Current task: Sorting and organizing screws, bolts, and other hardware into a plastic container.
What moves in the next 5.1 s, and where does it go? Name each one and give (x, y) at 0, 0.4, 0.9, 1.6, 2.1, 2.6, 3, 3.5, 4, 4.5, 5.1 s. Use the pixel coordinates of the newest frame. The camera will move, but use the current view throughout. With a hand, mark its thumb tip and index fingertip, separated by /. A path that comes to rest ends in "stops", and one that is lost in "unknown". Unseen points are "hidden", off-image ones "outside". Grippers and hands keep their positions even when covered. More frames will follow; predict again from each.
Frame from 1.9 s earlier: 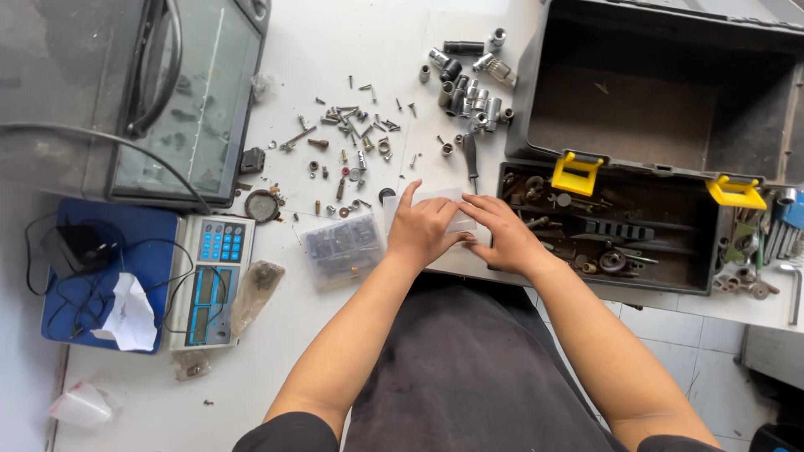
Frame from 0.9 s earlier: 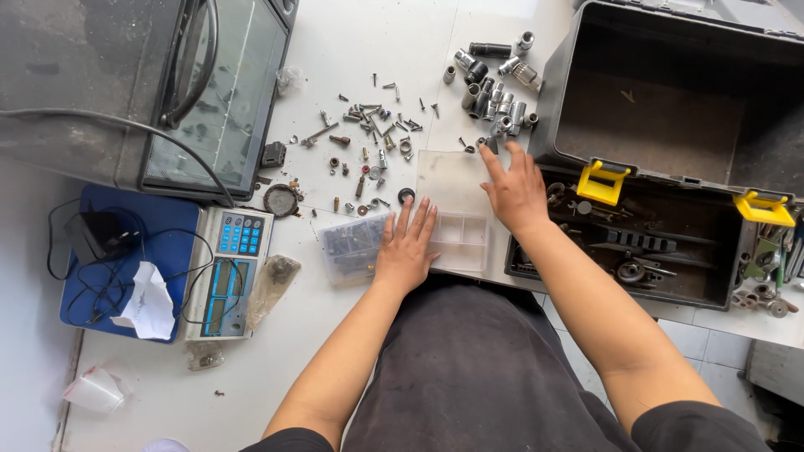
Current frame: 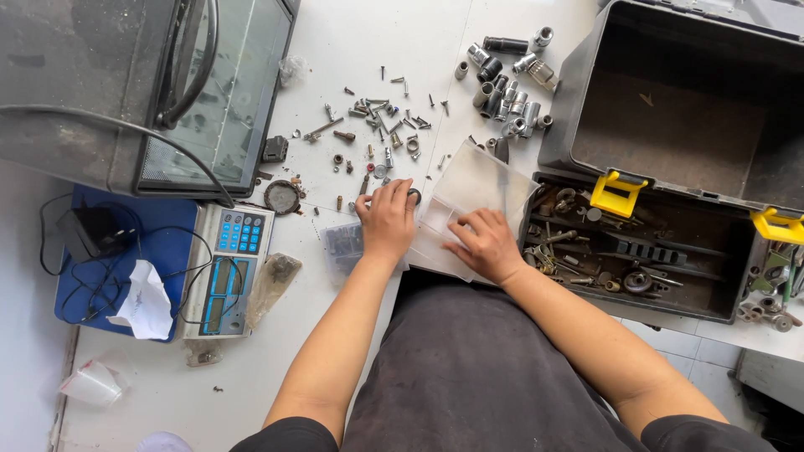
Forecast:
clear plastic compartment box with hinged lid: (467, 211) (468, 194) (474, 184) (438, 170) (433, 166) (435, 165) (435, 165) (435, 165) (435, 165) (435, 165) (458, 166)
black round ring cap: (413, 196) (435, 208) (459, 221) (433, 206) (433, 206) (433, 206) (433, 206) (433, 206) (433, 206) (442, 204) (449, 204)
left hand: (414, 201)/(411, 182) (412, 209)/(418, 193) (456, 229)/(458, 210) (435, 241)/(429, 223) (390, 205)/(383, 200) (409, 196)/(403, 195) (393, 191)/(387, 185) (359, 213)/(353, 205) (427, 214)/(420, 208) (423, 221)/(412, 203) (432, 213)/(422, 197)
right hand: (447, 240)/(451, 228) (464, 222)/(458, 218) (466, 220)/(467, 213) (454, 223)/(450, 223) (443, 217)/(442, 211) (421, 207)/(417, 192) (414, 190)/(416, 178) (419, 218)/(415, 209) (449, 202)/(446, 192) (443, 215)/(447, 207) (448, 217)/(451, 206)

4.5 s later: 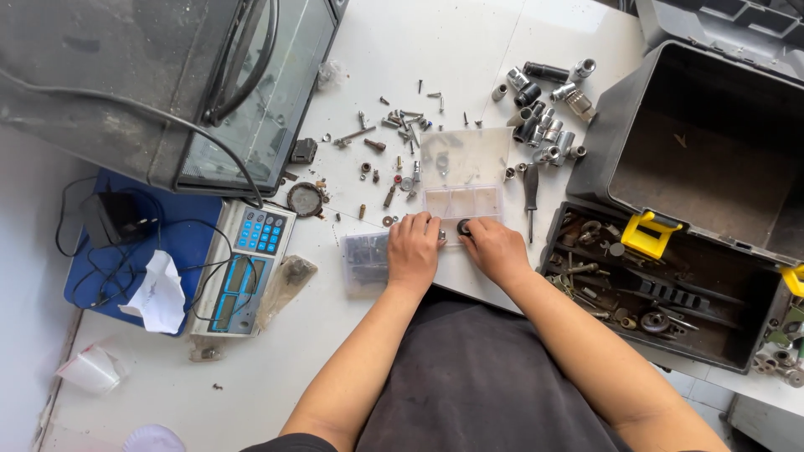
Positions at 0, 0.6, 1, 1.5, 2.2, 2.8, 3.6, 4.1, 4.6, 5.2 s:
clear plastic compartment box with hinged lid: (464, 188) (486, 192) (491, 203) (493, 200) (488, 197) (486, 200) (486, 187) stops
black round ring cap: (465, 227) (474, 230) (479, 241) (473, 230) stops
large steel nut: (441, 166) (441, 166) (441, 166) (463, 197) (494, 244) (500, 242) (486, 237) hidden hidden hidden
left hand: (444, 242)/(436, 224) (455, 237)/(447, 220) (436, 184)/(433, 170) (437, 174)/(438, 176) (493, 243)/(487, 237) (409, 224)/(403, 215) (383, 182)/(385, 176) (463, 236)/(463, 212) (393, 229)/(388, 222) (452, 229)/(442, 228)
right hand: (465, 239)/(470, 231) (470, 242)/(475, 231) (471, 247)/(481, 238) (508, 231)/(510, 231) (496, 243)/(494, 236) (499, 250)/(503, 237) (490, 237)/(495, 228) (480, 241)/(479, 231) (471, 242)/(470, 233) (480, 241)/(480, 233)

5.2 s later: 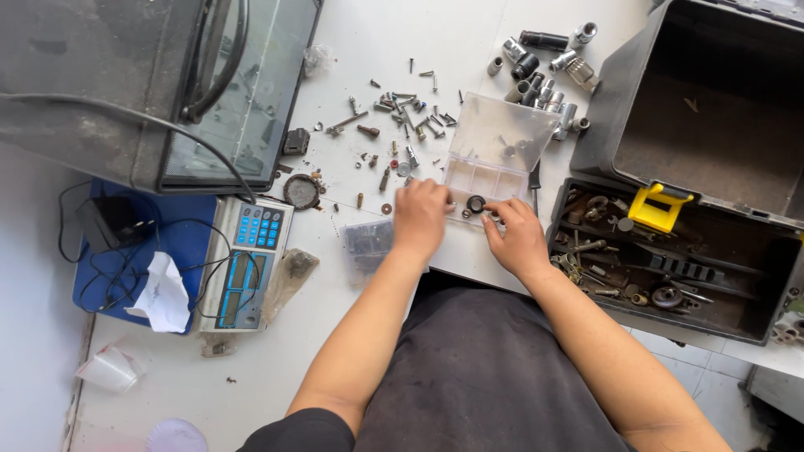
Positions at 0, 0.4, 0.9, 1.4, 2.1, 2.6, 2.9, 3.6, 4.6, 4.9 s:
left hand: (456, 205)/(446, 204) (442, 200)/(433, 199) (393, 213)/(383, 205) (384, 224)/(377, 225) (365, 182)/(352, 172) (406, 181)/(400, 177) (482, 211)/(469, 202) (464, 203)/(466, 196) (452, 206)/(455, 207) (456, 203)/(459, 197)
right hand: (486, 217)/(485, 208) (485, 224)/(484, 214) (403, 212)/(399, 212) (392, 202)/(392, 201) (505, 217)/(506, 214) (495, 208)/(501, 206) (488, 211)/(490, 207) (491, 210)/(493, 207) (516, 208)/(518, 202) (474, 217)/(471, 208)

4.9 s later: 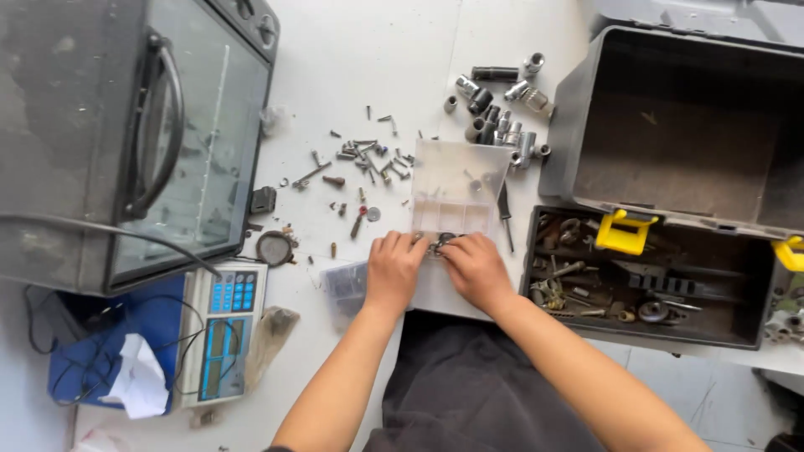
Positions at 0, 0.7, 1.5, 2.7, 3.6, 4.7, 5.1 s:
black round ring cap: (446, 239) hidden hidden (465, 247) stops
left hand: (427, 252)/(429, 247) (421, 250)/(425, 247) (355, 242)/(346, 236) (410, 231)/(407, 229) (405, 226)/(399, 228) (441, 249)/(444, 250) (400, 219)/(403, 220)
right hand: (448, 263)/(444, 255) (445, 244)/(440, 244) (392, 198)/(384, 198) (474, 233)/(471, 226) (470, 225)/(471, 217) (472, 228)/(471, 219) (433, 231)/(430, 223)

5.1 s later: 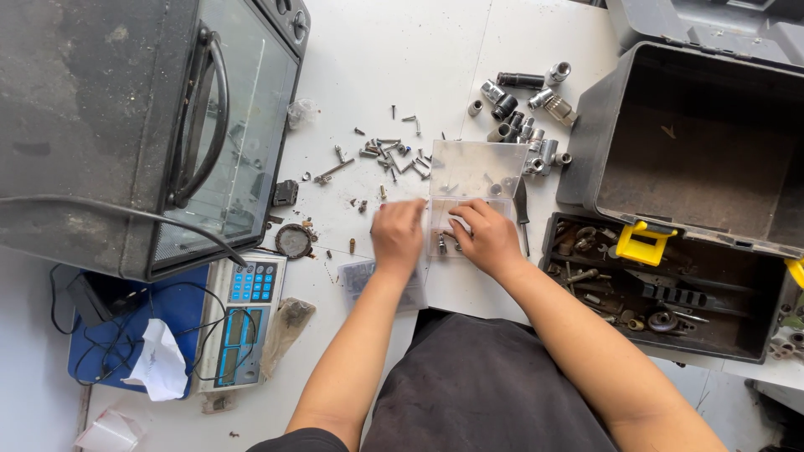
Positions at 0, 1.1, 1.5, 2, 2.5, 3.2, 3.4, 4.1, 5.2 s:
long steel bolt: (334, 169) (334, 169) (334, 169) (334, 169) (334, 169) (334, 169) (334, 169) (326, 179) (364, 190)
bunch of small screws and bolts: (393, 156) (393, 156) (393, 156) (393, 156) (393, 156) (399, 161) (382, 156) hidden (405, 208)
left hand: (422, 207)/(424, 208) (484, 221)/(483, 213) (437, 190)/(438, 183) (371, 160)/(375, 152) (383, 176)/(384, 173) (412, 150)/(406, 125) (378, 148)/(377, 123) (380, 189)/(376, 158) (358, 194)/(351, 196)
right hand: (455, 221)/(452, 213) (489, 223)/(488, 210) (500, 224)/(497, 223) (484, 226)/(485, 219) (499, 223)/(499, 217) (426, 207)/(413, 189) (392, 169)/(374, 138) (389, 189)/(380, 151) (475, 232)/(470, 218)

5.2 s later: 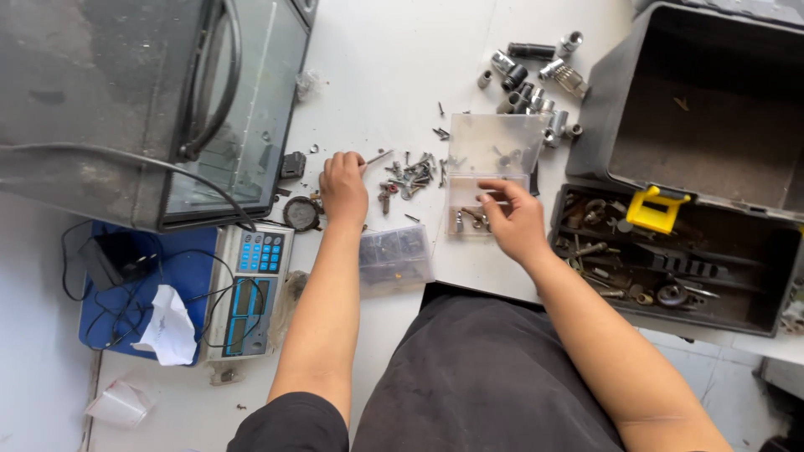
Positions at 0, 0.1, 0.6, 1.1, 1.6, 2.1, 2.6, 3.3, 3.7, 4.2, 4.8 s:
long steel bolt: (374, 158) (390, 160) (493, 237) (491, 237) (489, 239) (489, 239) (499, 238) (499, 238) hidden hidden hidden
left hand: (367, 165)/(360, 167) (379, 169)/(374, 172) (472, 228)/(471, 233) (477, 228)/(475, 229) (476, 241)/(472, 230) (474, 237)/(474, 226) (466, 239)/(471, 227) (411, 192)/(416, 187) (404, 195)/(407, 189) (417, 195)/(412, 195) (447, 200)/(444, 189)
right hand: (485, 198)/(479, 185) (512, 203)/(508, 192) (503, 237)/(500, 226) (499, 236)/(498, 235) (499, 233)/(497, 236) (499, 231)/(497, 234) (531, 231)/(526, 236) (498, 227)/(495, 225) (480, 212)/(477, 207) (436, 187)/(435, 193) (467, 189)/(469, 176)

